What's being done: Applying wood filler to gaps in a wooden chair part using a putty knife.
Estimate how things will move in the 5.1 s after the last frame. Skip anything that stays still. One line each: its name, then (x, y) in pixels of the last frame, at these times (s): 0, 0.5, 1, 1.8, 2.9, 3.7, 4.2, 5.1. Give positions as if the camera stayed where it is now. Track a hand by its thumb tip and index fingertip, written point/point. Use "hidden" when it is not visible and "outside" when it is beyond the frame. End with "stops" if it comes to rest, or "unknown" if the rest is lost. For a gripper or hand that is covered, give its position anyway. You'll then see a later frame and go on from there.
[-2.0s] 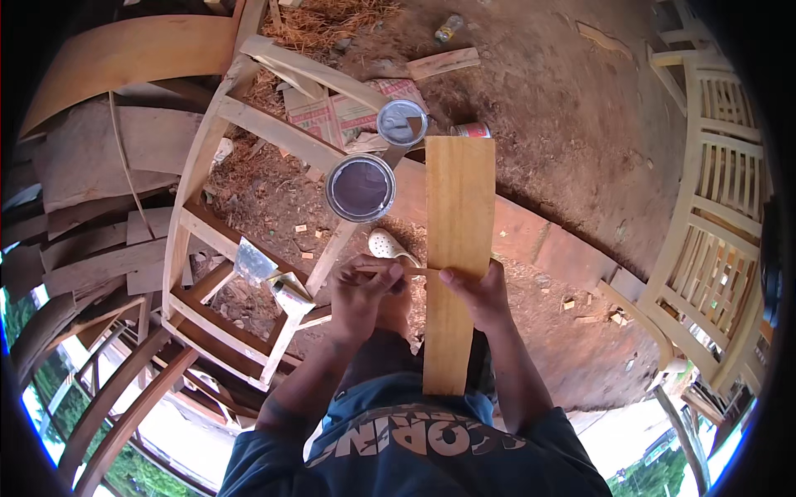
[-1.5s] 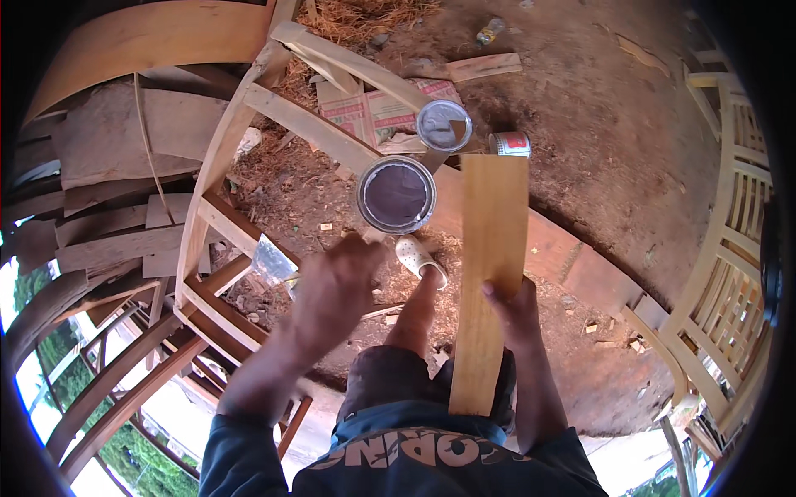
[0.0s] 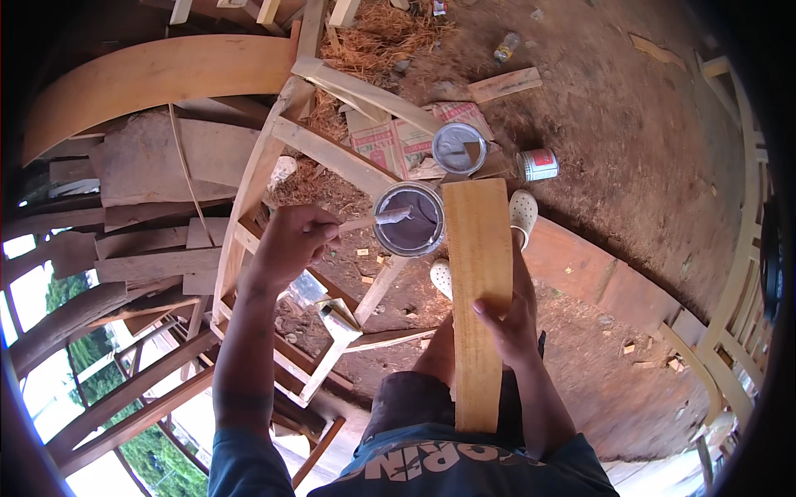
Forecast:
flat wooden mixing board: (480, 302) (460, 303) (460, 307) (495, 303) (469, 302) (460, 303) (465, 302) (468, 307)
thin wooden stick: (368, 221) (392, 240) (405, 249) (386, 230) (359, 228) (400, 246) (372, 249) (409, 253)
left hand: (337, 231)/(342, 232) (345, 255)/(352, 250) (373, 269)/(386, 250) (359, 240)/(361, 238) (325, 236)/(327, 238) (369, 265)/(373, 256) (329, 267)/(340, 262) (378, 263)/(384, 259)
right hand: (476, 300)/(479, 299) (452, 308)/(460, 286) (455, 323)/(457, 283) (496, 310)/(497, 263) (463, 298)/(475, 269) (456, 309)/(460, 264) (460, 308)/(463, 268) (462, 304)/(472, 261)

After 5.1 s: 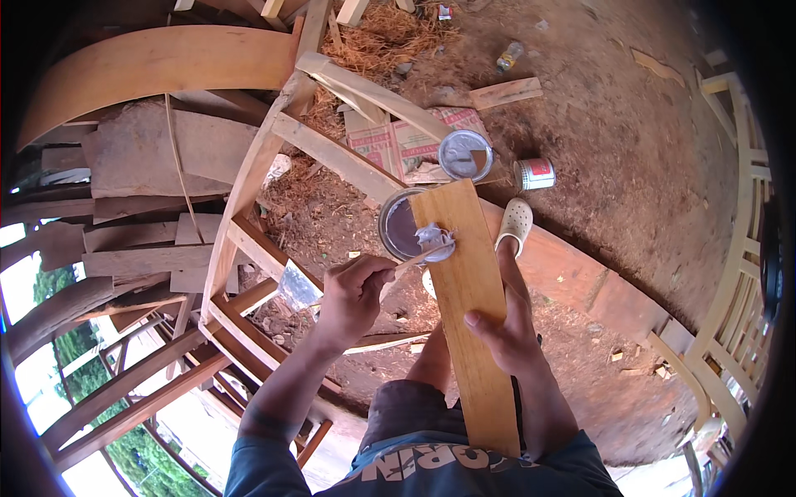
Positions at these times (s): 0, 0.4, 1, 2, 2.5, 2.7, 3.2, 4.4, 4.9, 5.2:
flat wooden mixing board: (474, 316) (480, 308) (475, 309) (484, 307) (488, 309) (486, 309) (468, 312) (491, 311) (487, 311) (503, 300)
thin wooden stick: (415, 260) (390, 243) (374, 248) (404, 235) (417, 228) (396, 230) (417, 253) (396, 275) (433, 273) (395, 264)
left hand: (383, 269)/(390, 265) (364, 266)/(370, 264) (344, 278)/(348, 262) (383, 236)/(386, 234) (402, 224)/(404, 227) (361, 223)/(367, 225) (377, 274)/(385, 264) (372, 284)/(374, 279) (389, 291)/(397, 290) (367, 288)/(369, 281)
right hand: (468, 313)/(478, 270) (476, 301)/(484, 267) (471, 305)/(480, 274) (480, 308)/(491, 277) (486, 310)/(496, 286) (485, 308)/(496, 282) (466, 314)/(470, 275) (497, 316)/(486, 276) (492, 314)/(483, 275) (504, 306)/(505, 262)

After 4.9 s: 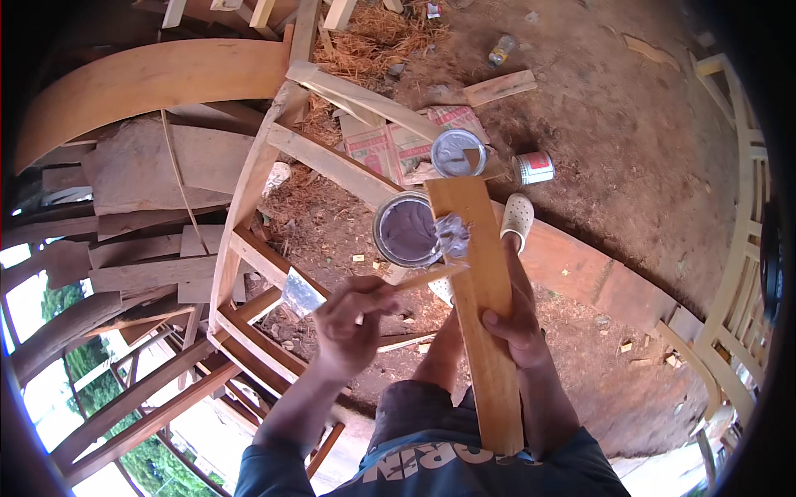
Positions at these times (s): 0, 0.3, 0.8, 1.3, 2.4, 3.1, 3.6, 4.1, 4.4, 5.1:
flat wooden mixing board: (484, 311) (501, 300) (469, 308) (466, 308) (553, 303) (539, 303) (524, 303) (518, 306) (525, 303) (552, 285)
thin wooden stick: (425, 277) (389, 269) (423, 271) (403, 270) (361, 182) stops
round metal can lid: (458, 154) (458, 154) (458, 154) (458, 154) (458, 154) (406, 184) (408, 228) stops
left hand: (384, 296)/(391, 295) (363, 293)/(365, 286) (382, 293)/(397, 285) (373, 296)/(375, 294) (403, 163)/(385, 133) (428, 216)/(398, 149) (422, 270)/(402, 232) (417, 270)/(412, 231) (443, 200)/(408, 150) (320, 332)/(311, 337)
right hand: (488, 314)/(480, 275) (500, 305)/(501, 260) (464, 312)/(457, 277) (468, 309)/(455, 269) (557, 297)/(551, 275) (545, 297)/(547, 269) (526, 295)/(527, 269) (522, 298)/(526, 267) (529, 297)/(534, 267) (536, 297)/(543, 261)

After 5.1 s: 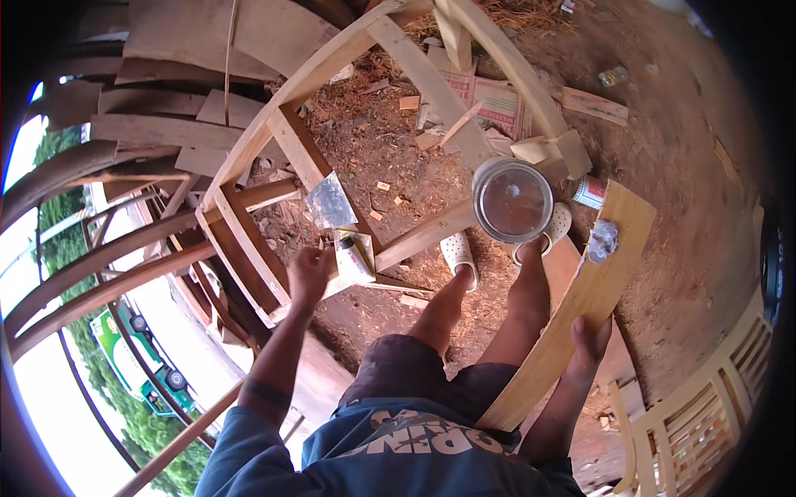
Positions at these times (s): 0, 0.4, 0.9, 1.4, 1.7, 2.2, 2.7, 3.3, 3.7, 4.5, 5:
flat wooden mixing board: (582, 311) (428, 275) (399, 249) (403, 249) (403, 249) (403, 249) (403, 249) (403, 249) (403, 249) (408, 253) (408, 253)
small white hardener tube with black cap: (356, 258) (341, 265) (335, 327) (364, 315) (357, 331) (355, 315) (356, 314) (339, 312) (311, 260) (317, 250) (318, 249)
left hand: (333, 251)/(319, 253) (356, 268)/(339, 266) (347, 325)/(339, 328) (379, 323)/(364, 313) (374, 345)/(375, 332) (376, 327)/(370, 307) (373, 322)/(363, 310) (348, 318)/(354, 312) (316, 264)/(313, 256) (321, 254)/(318, 250) (320, 251)/(318, 247)
right hand: (580, 319)/(590, 287) (420, 297)/(416, 262) (383, 253)/(382, 230) (351, 307)/(374, 304) (352, 321)/(363, 314) (352, 314)/(354, 297) (370, 310)/(362, 298) (359, 311)/(351, 299) (361, 268)/(356, 256) stops

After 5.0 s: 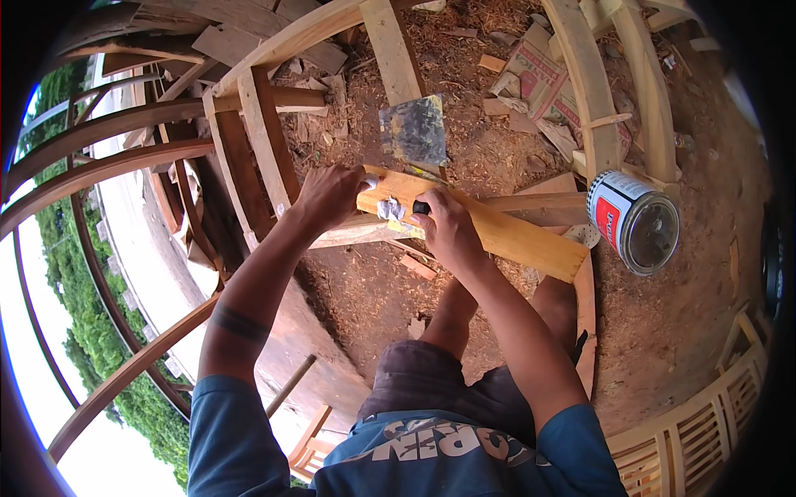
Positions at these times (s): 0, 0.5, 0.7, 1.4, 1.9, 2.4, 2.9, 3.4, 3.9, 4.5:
small white hardener tube with black cap: (368, 183) (369, 182) (370, 182) (373, 182) (374, 179) (363, 178) (352, 177) (383, 241) (422, 289) (428, 294)
left hand: (366, 185)/(363, 180) (366, 184)/(359, 181) (363, 184)/(361, 181) (366, 182)/(358, 184) (369, 180)/(358, 186) (367, 186)/(365, 189) (347, 189)/(340, 190) (388, 254)/(394, 227) (423, 299)/(425, 286) (439, 303)/(435, 306)
right hand: (420, 216)/(425, 203) (419, 217)/(425, 204) (420, 217)/(425, 203) (418, 217)/(423, 202) (416, 216)/(423, 200) (416, 216)/(423, 201) (415, 217)/(421, 201) (419, 246)/(416, 220) (438, 275)/(452, 286) (449, 283)/(464, 283)

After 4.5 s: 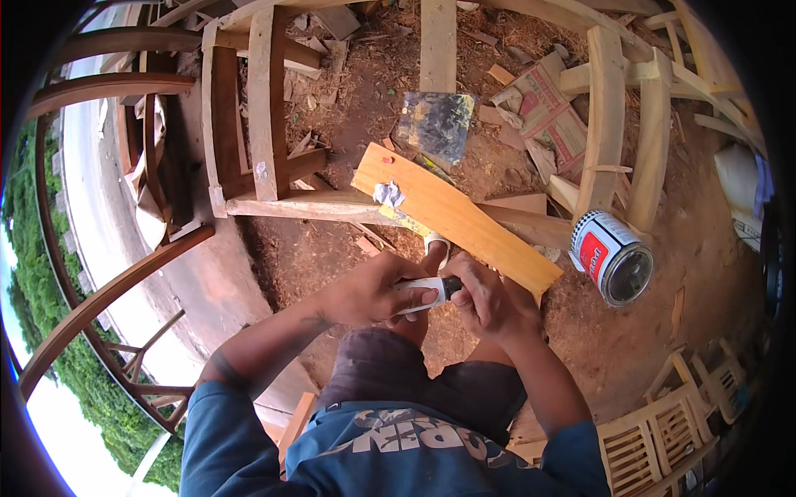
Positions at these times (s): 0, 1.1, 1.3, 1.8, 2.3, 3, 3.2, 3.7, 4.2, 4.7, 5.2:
flat wooden mixing board: (454, 216) (454, 216) (454, 216) (454, 216) (457, 222) (505, 242) (506, 299) (410, 477) (306, 494) outside outside
small white hardener tube with black cap: (427, 292) (544, 330) (592, 326) (628, 278) (628, 278) (628, 278) (628, 278) (628, 278) (628, 278) hidden hidden
dark stained metal scraper: (435, 125) (435, 125) (435, 125) (435, 125) (427, 126) (321, 225) (316, 290) (260, 464) (316, 472) outside outside
left hand: (436, 302)/(425, 304) (539, 351)/(551, 317) (571, 329)/(583, 308) (619, 268)/(634, 241) (423, 121)/(399, 110) (326, 247)/(337, 226) (298, 299)/(301, 273) (267, 477)/(269, 478) (315, 481)/(318, 476) outside outside
right hand: (452, 285)/(457, 285) (560, 334)/(543, 330) (602, 313)/(564, 311) (504, 308)/(510, 311) (445, 231)/(467, 197) (509, 256)/(515, 234) (507, 315)/(516, 280) (405, 491)/(399, 470) outside/(281, 488) outside/(252, 496) outside

